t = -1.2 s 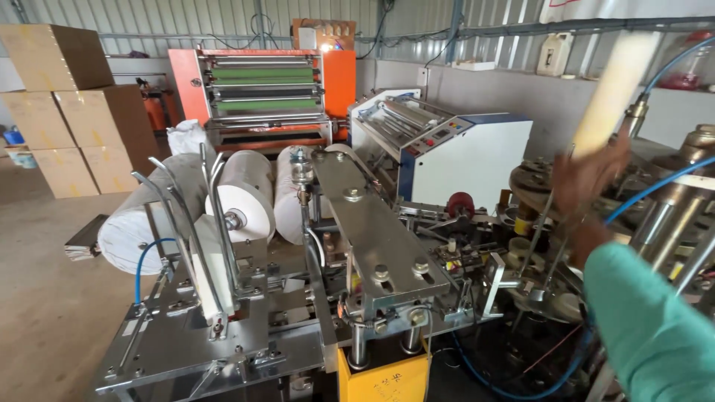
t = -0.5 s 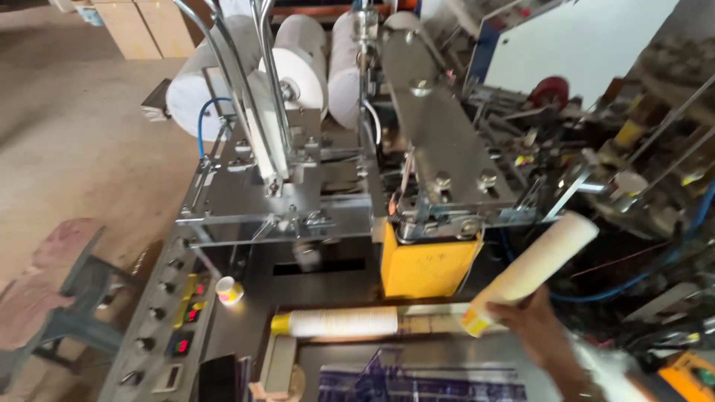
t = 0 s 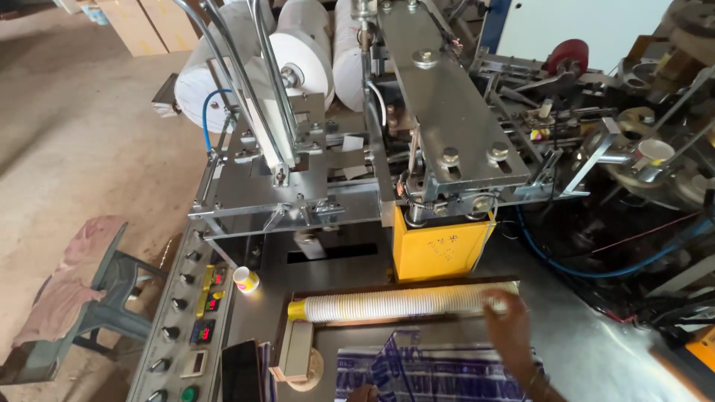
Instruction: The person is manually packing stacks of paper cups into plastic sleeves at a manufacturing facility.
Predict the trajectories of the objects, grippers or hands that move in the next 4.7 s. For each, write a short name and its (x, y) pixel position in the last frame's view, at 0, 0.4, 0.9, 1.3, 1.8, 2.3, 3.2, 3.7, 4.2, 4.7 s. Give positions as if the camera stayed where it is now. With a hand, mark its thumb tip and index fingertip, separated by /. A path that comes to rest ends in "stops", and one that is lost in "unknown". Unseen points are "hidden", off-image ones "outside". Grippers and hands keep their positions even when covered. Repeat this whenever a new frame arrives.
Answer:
shorter stack of paper cups: (458, 299) (469, 299) (472, 300) (473, 301) (491, 298) stops
longer stack of paper cups: (352, 307) (352, 307) (352, 307) (352, 307) (362, 307) (348, 310) (415, 376) (414, 391) outside outside
clear plastic sleeve with purple print: (430, 370) (434, 371) (440, 375) (440, 375) (432, 372) (406, 368) (352, 299) (388, 341) (383, 368) (414, 392)
left hand: (374, 399)/(376, 397) (402, 359)/(401, 357) (424, 346)/(419, 351) (423, 346)/(418, 355) (351, 322)/(348, 337) (309, 330)/(303, 350) (342, 273)/(348, 266) (424, 383)/(426, 384) (457, 398)/(451, 391) outside
right hand: (484, 305)/(486, 294) (457, 315)/(456, 291) (426, 323)/(423, 290) (423, 324)/(424, 295) (442, 309)/(436, 297) (406, 322)/(396, 292) (399, 353)/(377, 298) unknown

